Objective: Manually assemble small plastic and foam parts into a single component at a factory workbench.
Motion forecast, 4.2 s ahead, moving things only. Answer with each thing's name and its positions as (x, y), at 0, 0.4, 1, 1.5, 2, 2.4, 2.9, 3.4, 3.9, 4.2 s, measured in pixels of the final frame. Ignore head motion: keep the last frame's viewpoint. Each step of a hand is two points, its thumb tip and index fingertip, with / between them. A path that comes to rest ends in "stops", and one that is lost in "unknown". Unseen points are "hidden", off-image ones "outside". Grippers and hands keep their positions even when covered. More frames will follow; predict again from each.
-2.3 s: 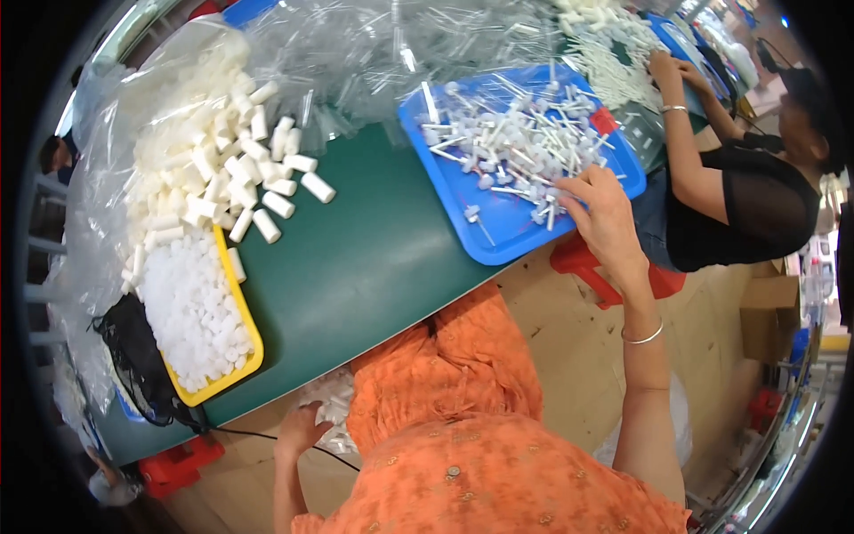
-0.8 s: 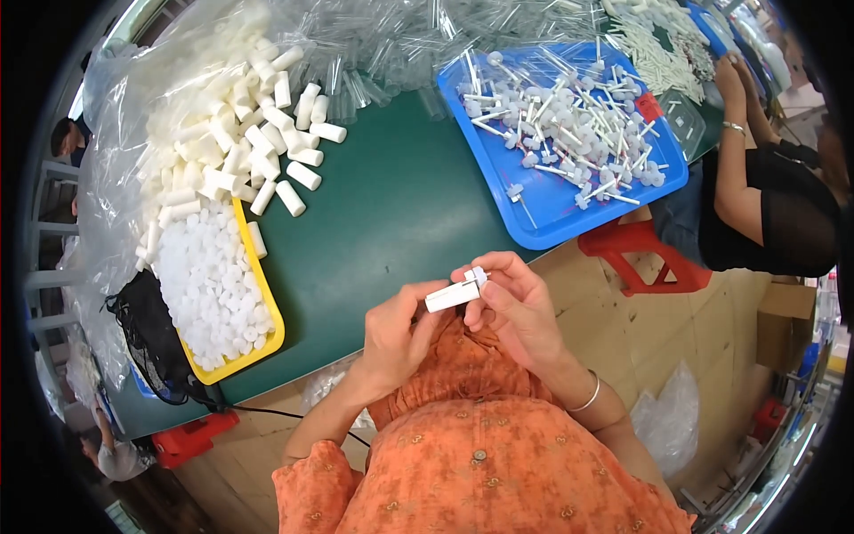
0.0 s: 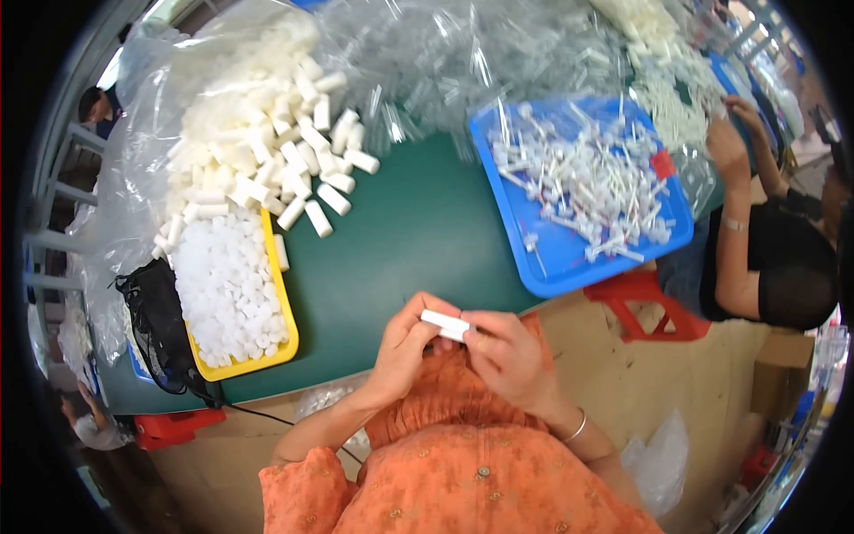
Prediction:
white foam cylinder: (443, 324) (452, 297) (506, 296) (487, 325) (452, 341) (457, 372) (465, 372) (483, 358) (493, 355) (483, 357)
plastic cap with white stick: (468, 331) (492, 323) (531, 309) (514, 333) (481, 338) (471, 370) (467, 352) (486, 339) stops
clear plastic tube: hidden hidden (428, 224) (459, 328) (425, 344) hidden hidden hidden hidden hidden
left hand: (433, 316)/(450, 317) (443, 219)/(444, 208) (426, 243)/(414, 227) (453, 335)/(469, 315) (433, 354)/(441, 337) (451, 372)/(459, 367) (461, 363)/(468, 359) (474, 339)/(493, 339) (470, 341)/(485, 337) (469, 339)/(482, 334)
right hand: (466, 346)/(465, 330) (466, 312)/(464, 297) (505, 310)/(506, 290) (492, 333)/(486, 316) (484, 347)/(484, 328) (476, 374)/(479, 364) (489, 373)/(492, 362) (496, 346)/(470, 360) (502, 339)/(481, 357) (492, 342)/(473, 365)

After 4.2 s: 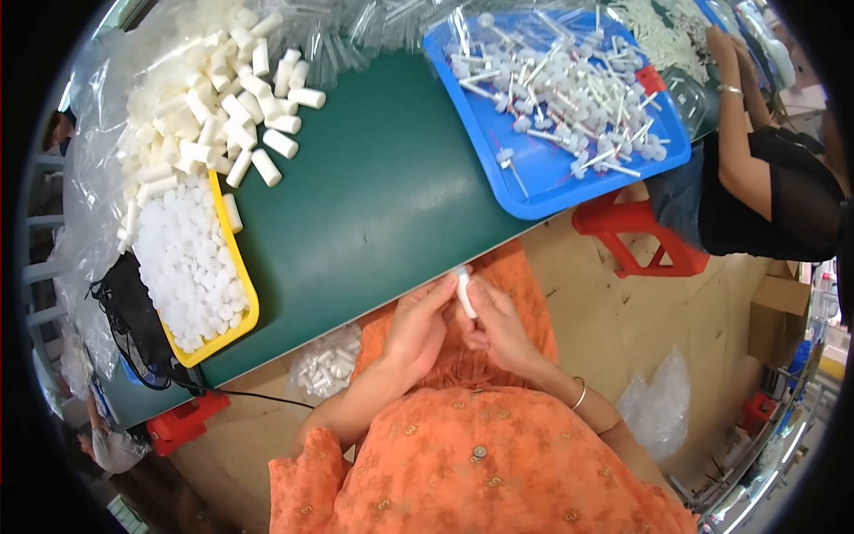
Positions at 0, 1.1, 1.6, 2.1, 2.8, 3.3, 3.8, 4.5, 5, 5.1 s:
white foam cylinder: (466, 296) (442, 342) hidden hidden hidden hidden hidden hidden hidden hidden
white foam cylinder: (266, 167) (266, 167) (266, 167) (266, 161) (412, 235) (415, 254) (436, 262) (414, 257) (401, 243) (422, 248)
plastic cap with white stick: (463, 272) (441, 314) hidden hidden hidden hidden hidden hidden hidden hidden
plastic cap with white stick: hidden hidden hidden (571, 154) (482, 234) (452, 254) (466, 256) hidden hidden hidden
left hand: (447, 277)/(463, 270) (439, 328)/(450, 320) (335, 391)/(321, 374) (276, 168)/(259, 178) (391, 249)/(396, 227) (394, 265)/(403, 250) (416, 275)/(425, 263) (426, 266)/(429, 244) (340, 42)/(316, 55) (345, 48)/(322, 56)
right hand: (474, 278)/(456, 306) (448, 353)/(452, 293) (530, 129)/(537, 112) (558, 150)/(569, 136) (496, 234)/(487, 223) (456, 272)/(447, 244) (473, 262)/(463, 242) (442, 270)/(431, 246) (417, 250)/(411, 237) (438, 257)/(433, 240)

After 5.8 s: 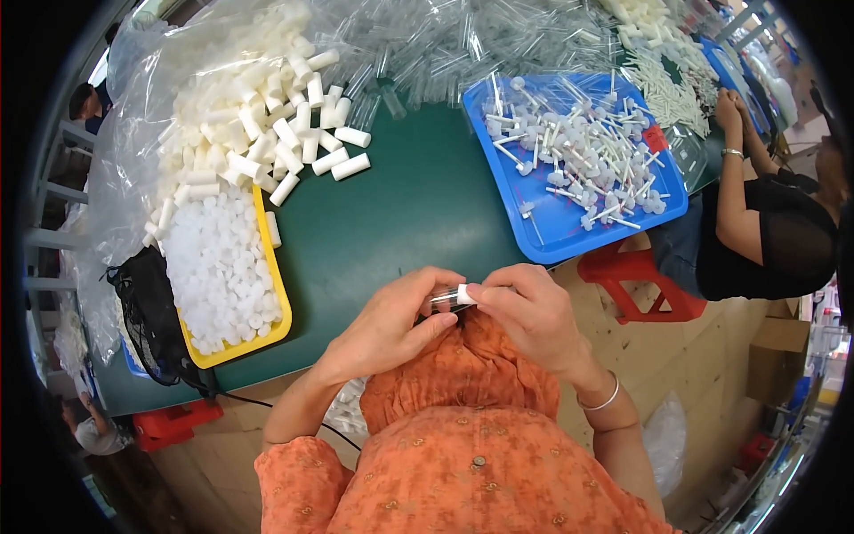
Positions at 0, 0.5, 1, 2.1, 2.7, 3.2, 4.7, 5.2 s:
white foam cylinder: (467, 294) (461, 319) (456, 346) (486, 327) (476, 354) (474, 360) hidden hidden
white foam cylinder: (350, 167) (350, 167) (350, 167) (350, 167) (350, 167) (350, 167) (372, 175) (462, 293)
plastic cap with white stick: hidden (483, 317) (464, 343) (476, 310) (473, 329) (473, 334) hidden hidden
plastic cap with white stick: hidden hidden hidden hidden hidden hidden (529, 285) (493, 282)
left hand: (455, 315)/(463, 289) (457, 321)/(463, 306) (454, 346)/(449, 351) (463, 310)/(483, 304) (465, 337)/(483, 328) (469, 342)/(486, 343) (363, 194)/(363, 178) (459, 308)/(464, 281)
right hand: (489, 301)/(475, 288) (489, 320)/(486, 305) (469, 351)/(472, 343) (492, 313)/(478, 335) (488, 376)/(491, 321) (476, 372)/(485, 331) (545, 297)/(543, 268) (508, 284)/(489, 267)

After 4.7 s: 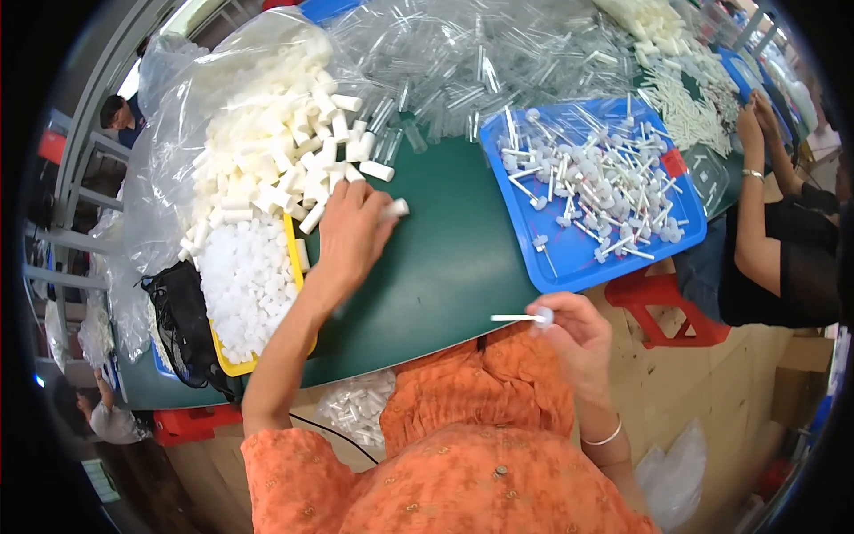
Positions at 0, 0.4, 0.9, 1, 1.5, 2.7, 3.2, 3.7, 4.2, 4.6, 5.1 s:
white foam cylinder: (392, 210) (470, 326) (463, 331) (463, 327) (447, 299) (501, 318) (463, 343) (461, 380) (480, 375) (490, 356) (501, 352)
plastic cap with white stick: (538, 318) (504, 314) (490, 334) (490, 334) (466, 316) (530, 325) (500, 352) (474, 374) (480, 353) (492, 336) (492, 337)
clear plastic tube: hidden hidden hidden hidden hidden (447, 310) (447, 339) hidden hidden hidden hidden
left hand: (385, 225)/(384, 210) (471, 338)/(476, 313) (461, 340)/(473, 313) (454, 338)/(473, 310) (441, 294)/(459, 270) (458, 317)/(466, 287) (456, 354)/(464, 325) (458, 378)/(466, 368) (475, 363)/(487, 359) (482, 341)/(500, 340) (484, 342)/(499, 332)
right hand: (553, 330)/(552, 302) (517, 317)/(500, 300) (496, 343)/(490, 318) (493, 343)/(490, 319) (465, 326)/(467, 303) (509, 325)/(502, 302) (482, 344)/(473, 327) (479, 379)/(476, 370) (498, 366)/(497, 355) (499, 348)/(482, 366) (505, 339)/(492, 359)

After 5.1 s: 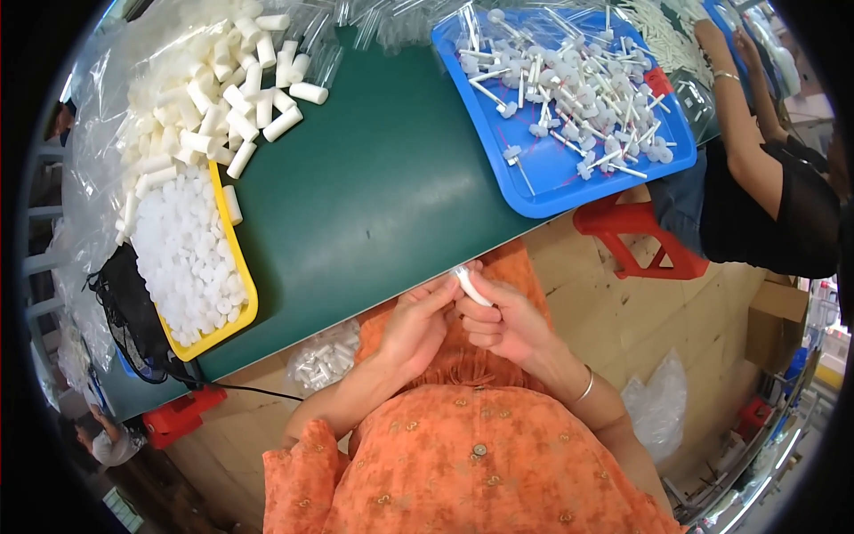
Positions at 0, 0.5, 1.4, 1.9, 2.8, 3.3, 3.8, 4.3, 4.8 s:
white foam cylinder: (474, 288) (461, 323) (429, 343) hidden hidden hidden hidden hidden hidden
white foam cylinder: (308, 92) (308, 92) (308, 92) (308, 92) (429, 251) (443, 268) (426, 257) (418, 253) (435, 272)
plastic cap with white stick: (460, 271) (449, 294) (434, 318) hidden hidden hidden hidden hidden hidden
plastic cap with white stick: hidden hidden hidden hidden (488, 230) (472, 247) (458, 257) (447, 261) (466, 284)
left hand: (453, 277)/(469, 264) (442, 300)/(454, 293) (429, 332)/(432, 316) (339, 351)/(341, 338) (430, 264)/(434, 235) (436, 281)/(443, 263) (424, 273)/(429, 235) (409, 255)/(424, 241) (505, 23)/outside
right hand: (477, 272)/(464, 296) (470, 340)/(465, 297) (459, 350)/(462, 300) (550, 146)/(525, 129) (511, 223)/(486, 209) (487, 245)/(470, 235) (463, 269)/(463, 241) (443, 274)/(452, 243) (451, 284)/(459, 263)

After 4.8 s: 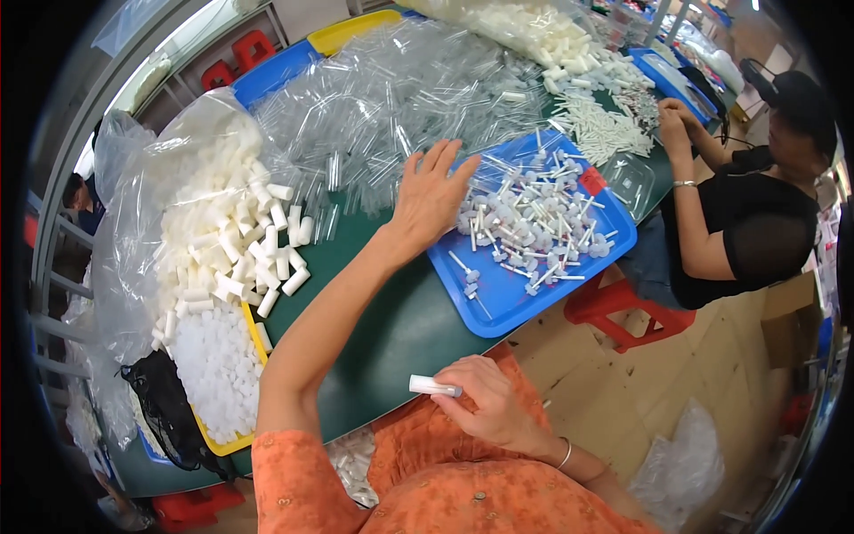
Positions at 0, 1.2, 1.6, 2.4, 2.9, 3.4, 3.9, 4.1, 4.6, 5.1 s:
white foam cylinder: (428, 384) (455, 391) (462, 376) (420, 411) (432, 423) (449, 394) (454, 399) (455, 399) (450, 405) (454, 429)
plastic cap with white stick: (452, 391) (481, 390) (489, 374) (438, 405) (443, 418) (447, 384) (447, 382) (449, 383) (440, 388) (448, 408)
left hand: (461, 181)/(478, 153) (389, 222)/(375, 209) (437, 399)/(445, 370) (430, 418)/(439, 406) (437, 424)/(439, 419) (442, 389)/(457, 383) (440, 387)/(458, 382) (440, 385)/(461, 381) (439, 397)/(454, 386) (443, 414)/(461, 408)
right hand: (443, 392)/(445, 377) (466, 396)/(463, 379) (475, 380)/(462, 363) (448, 411)/(446, 404) (448, 423)/(448, 414) (455, 398)/(438, 405) (465, 387)/(452, 406) (463, 383)/(450, 397) (454, 393)/(452, 412) (460, 436)/(450, 400)

